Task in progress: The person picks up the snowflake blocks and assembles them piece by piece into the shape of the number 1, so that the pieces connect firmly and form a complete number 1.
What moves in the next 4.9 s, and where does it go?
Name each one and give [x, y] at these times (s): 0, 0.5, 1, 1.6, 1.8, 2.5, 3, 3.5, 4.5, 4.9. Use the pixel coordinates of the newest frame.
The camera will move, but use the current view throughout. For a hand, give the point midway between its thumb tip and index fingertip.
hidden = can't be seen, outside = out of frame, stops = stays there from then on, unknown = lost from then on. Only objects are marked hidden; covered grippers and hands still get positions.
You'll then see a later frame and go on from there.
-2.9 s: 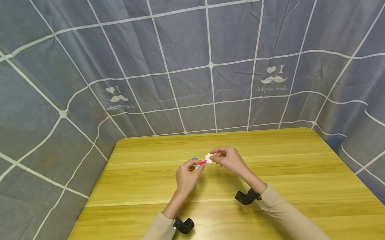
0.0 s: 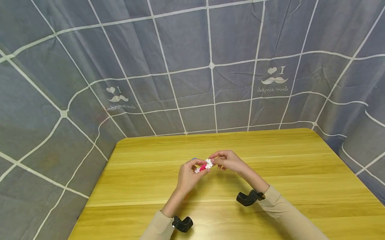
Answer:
chain of multicolored snowflake blocks: [201, 168] [195, 165] [191, 160] [189, 158] [189, 157] [185, 159] [184, 160] [187, 160] [190, 163] [192, 164]
white snowflake block: [209, 163] [203, 160] [198, 155] [196, 152] [196, 153] [192, 154] [192, 156] [194, 157] [197, 159] [199, 160]
blue snowflake block: [195, 159] [195, 159] [195, 159] [195, 159] [195, 159] [195, 160] [197, 163] [204, 164] [210, 155] [210, 155]
left hand: [206, 167] [201, 164] [197, 158] [196, 154] [195, 155] [191, 156] [190, 157] [192, 157] [195, 161] [198, 162]
right hand: [208, 161] [210, 158] [206, 161] [198, 160] [196, 160] [193, 161] [197, 162] [202, 163] [209, 155] [209, 154]

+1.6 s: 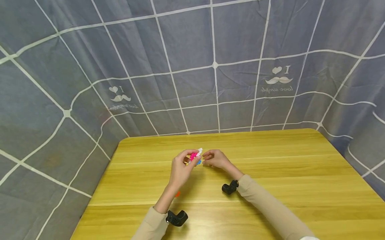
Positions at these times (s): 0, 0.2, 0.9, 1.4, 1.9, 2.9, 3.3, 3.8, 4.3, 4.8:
chain of multicolored snowflake blocks: [192, 158] [192, 157] [188, 159] [187, 160] [190, 160] [192, 164] [195, 164] [195, 165] [196, 165] [197, 166]
white snowflake block: [199, 153] [199, 153] [195, 154] [194, 156] [197, 157] [200, 159] [202, 161] [203, 161] stops
blue snowflake block: [199, 162] [199, 162] [198, 161] [200, 164] [207, 165] [213, 157] stops
left hand: [198, 155] [198, 155] [194, 156] [193, 157] [195, 158] [198, 161] [200, 163] [201, 163] [202, 163] [205, 165]
right hand: [201, 160] [199, 160] [196, 161] [200, 162] [205, 163] [212, 155] [212, 154] [210, 155] stops

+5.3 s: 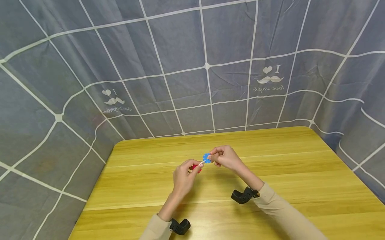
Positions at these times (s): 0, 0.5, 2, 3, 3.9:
chain of multicolored snowflake blocks: [194, 167] [196, 167] [196, 182] [207, 181] [217, 177]
white snowflake block: [202, 163] [204, 164] [207, 156] [215, 156] [215, 153]
blue snowflake block: [207, 158] [208, 159] [211, 152] [217, 151] [214, 149]
left hand: [201, 166] [203, 166] [203, 162] [204, 176] [211, 171]
right hand: [207, 158] [209, 159] [210, 152] [217, 151] [215, 148]

